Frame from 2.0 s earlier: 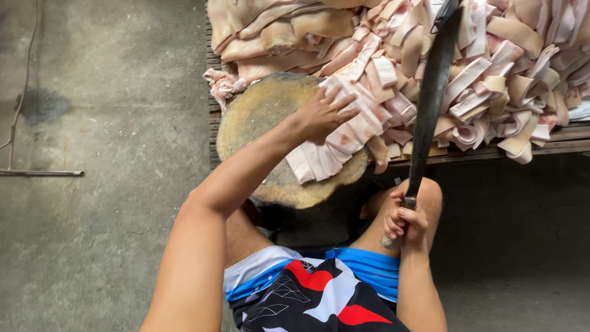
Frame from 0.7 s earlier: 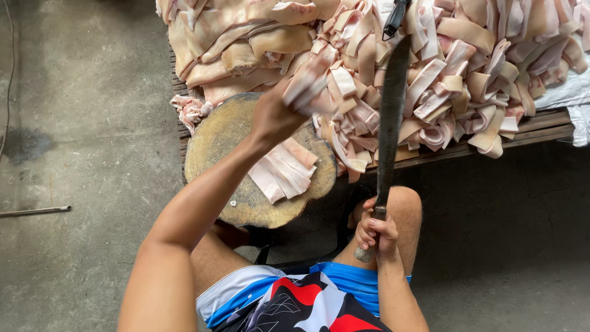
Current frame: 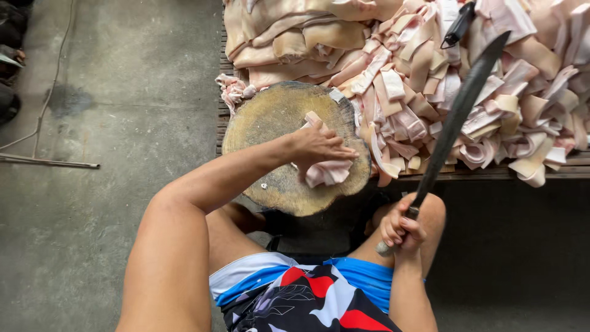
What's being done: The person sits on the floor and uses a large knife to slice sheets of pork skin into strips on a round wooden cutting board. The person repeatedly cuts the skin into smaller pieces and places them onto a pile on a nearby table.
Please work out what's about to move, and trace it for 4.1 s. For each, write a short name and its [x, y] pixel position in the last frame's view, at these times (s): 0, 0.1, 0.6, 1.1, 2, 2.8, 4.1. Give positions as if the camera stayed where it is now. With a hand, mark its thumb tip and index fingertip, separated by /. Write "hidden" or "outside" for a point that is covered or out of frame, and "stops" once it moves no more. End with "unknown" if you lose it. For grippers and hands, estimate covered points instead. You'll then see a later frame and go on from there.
large knife: [449, 138] [437, 135] [512, 138] [404, 138] [385, 122] [436, 153] [438, 152]
small bunch of pork skin strips: [327, 164] [331, 155] [422, 55] hidden hidden hidden hidden
long pork skin sheet: hidden hidden hidden outside outside [345, 49] [356, 41]
left hand: [298, 187]/[355, 156] [310, 168]/[353, 147] [428, 76]/[419, 54] [310, 13]/[310, 8] outside [296, 13]/outside [268, 35]/[279, 7]
right hand: [406, 219]/[404, 206] [398, 216]/[396, 202] [423, 225]/[422, 209] [389, 198]/[386, 192] [372, 182]/[370, 176] [403, 221]/[401, 212] [397, 228]/[397, 212]

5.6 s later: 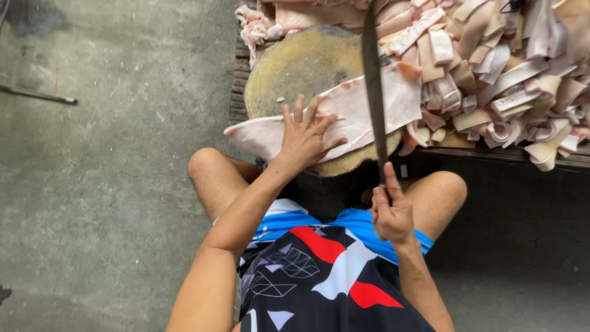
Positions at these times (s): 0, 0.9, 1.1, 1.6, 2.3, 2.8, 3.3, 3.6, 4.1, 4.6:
large knife: [376, 101] [428, 100] [351, 128] [335, 122] [347, 122] [334, 129] [339, 135] [348, 116] [405, 108] [322, 139]
long pork skin sheet: [332, 118] [326, 127] [325, 128] [327, 126] [329, 121] [307, 139] [305, 141] [300, 138] [298, 141] [296, 154]
left hand: [340, 137]/[328, 117] [252, 143]/[248, 126] [250, 141]/[248, 131] [253, 142]/[252, 133] [253, 139]/[252, 130] [261, 139]/[262, 131] [263, 139]/[262, 130] [267, 141]/[268, 132] [266, 143]/[267, 133] [267, 156]/[273, 142]
right hand: [375, 193]/[387, 165] [367, 196]/[375, 172] [364, 194]/[369, 170] [344, 186]/[350, 161] [361, 185]/[367, 162] [347, 189]/[352, 163] [352, 199]/[359, 176] [357, 181]/[364, 157] [372, 216]/[395, 202] [340, 203]/[340, 180]

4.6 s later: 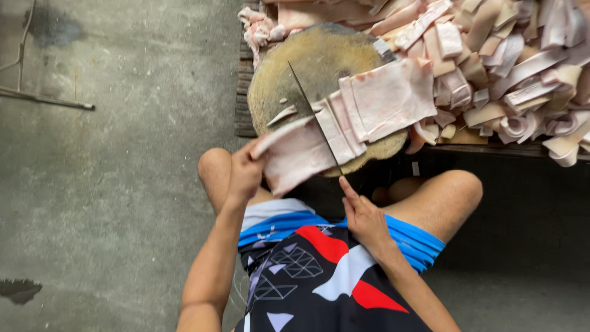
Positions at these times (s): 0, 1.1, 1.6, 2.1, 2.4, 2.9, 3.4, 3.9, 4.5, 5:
large knife: [324, 138] [422, 97] [335, 133] [331, 126] [309, 134] [330, 128] [389, 119] [369, 119] [337, 131] [358, 114]
long pork skin sheet: [297, 154] [346, 137] [352, 124] [352, 124] [352, 124] [352, 124] [352, 124] [320, 122] [226, 146] [318, 135]
small pork skin scrap: [282, 115] [282, 115] [282, 114] [294, 119] [282, 120] [283, 113] [326, 46] stops
left hand: [269, 156]/[274, 143] [318, 136]/[319, 119] [271, 122]/[269, 120] [297, 135]/[285, 126] [283, 133]/[276, 130] [282, 119]/[278, 120] [320, 94]/[311, 80] [304, 123]/[291, 123] [197, 145]/[192, 113] [283, 117]/[283, 106]
right hand: [344, 203]/[343, 180] [414, 163]/[431, 136] [359, 210]/[366, 179] [353, 206]/[359, 176] [346, 214]/[347, 186] [361, 214]/[366, 184] [388, 199]/[402, 170] [377, 196]/[388, 166] [367, 194]/[368, 167] [373, 194]/[382, 166]

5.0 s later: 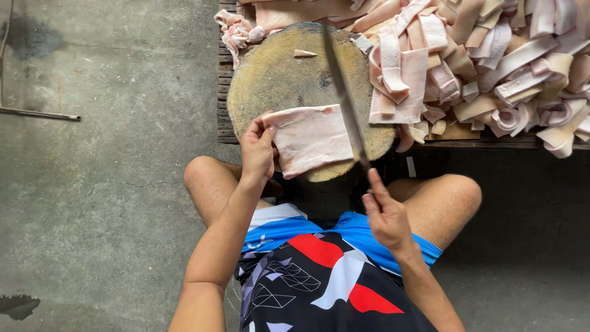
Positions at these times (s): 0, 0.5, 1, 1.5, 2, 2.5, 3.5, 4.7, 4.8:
large knife: [348, 115] [342, 99] [334, 121] [366, 125] [325, 114] [325, 124] [355, 96] [514, 123] [503, 128]
long pork skin sheet: [309, 138] [302, 133] [297, 126] [300, 124] [308, 124] [310, 128] [313, 118] [362, 122] [362, 122]
square pork skin piece: [407, 90] [407, 90] [407, 90] [407, 90] [407, 90] [407, 90] [407, 90] [425, 97] [420, 101]
left hand: [273, 121]/[273, 109] [264, 124]/[263, 115] [266, 123]/[264, 110] [277, 137]/[276, 132] [289, 148]/[290, 144] [290, 150]/[291, 145] [290, 145]/[293, 147] [439, 81]/[431, 46] [423, 87]/[422, 61]
right hand: [367, 197]/[375, 168] [366, 206]/[376, 174] [357, 187]/[361, 161] [371, 181]/[380, 150] [345, 191]/[348, 163] [342, 192]/[346, 168] [369, 200]/[378, 169] [466, 209]/[497, 183] [461, 208]/[489, 183]

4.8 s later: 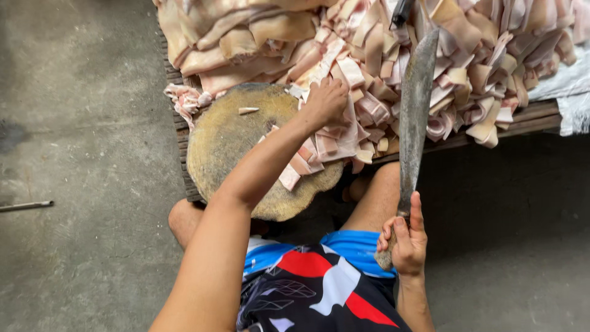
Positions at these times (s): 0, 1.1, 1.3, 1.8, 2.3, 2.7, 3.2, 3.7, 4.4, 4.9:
large knife: [412, 143] [274, 121] [291, 146] [268, 151] [272, 153] [296, 138] [286, 140] [255, 168] [301, 137] [260, 138]
long pork skin sheet: [300, 161] [305, 118] [303, 126] [302, 119] stops
square pork skin piece: [337, 135] [269, 180] [257, 179] [249, 175] [246, 175] [248, 175] [254, 173] [250, 176] [256, 154] [257, 157]
left hand: [346, 118]/[340, 97] [227, 181]/[236, 168] [223, 175]/[226, 171] [218, 180]/[218, 172] [217, 180]/[218, 171] [218, 180]/[219, 172] [221, 176]/[221, 168] [221, 175]/[222, 168] [228, 158]/[218, 144] [216, 166]/[211, 156]
right hand: [399, 219]/[416, 192] [335, 208]/[329, 186] [327, 208]/[322, 185] [302, 209]/[297, 185] [310, 213]/[305, 192] [319, 235]/[318, 217] [315, 206]/[312, 180] [290, 230]/[282, 209] [326, 238]/[328, 217] [307, 212]/[301, 185]

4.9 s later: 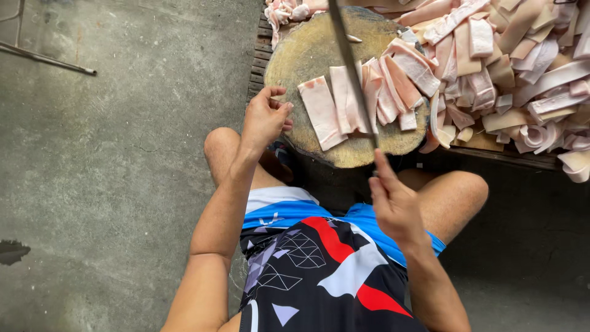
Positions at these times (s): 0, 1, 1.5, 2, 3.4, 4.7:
large knife: [356, 88] [373, 123] [382, 116] [363, 88] [411, 112] [404, 116]
square pork skin piece: [334, 108] [334, 106] [350, 100] [344, 101] hidden hidden
stack of pork skin strips: hidden hidden hidden hidden [350, 98] [384, 94]
left hand: [289, 103]/[284, 90] [332, 76]/[329, 65] [344, 70]/[336, 57] [340, 79]/[336, 68] [302, 128]/[380, 111] [302, 19]/[367, 18]
right hand: [374, 184]/[382, 153] [380, 212]/[388, 183] [387, 208]/[394, 177] [363, 156]/[372, 123] [443, 161]/[396, 167] [438, 168]/[388, 154]

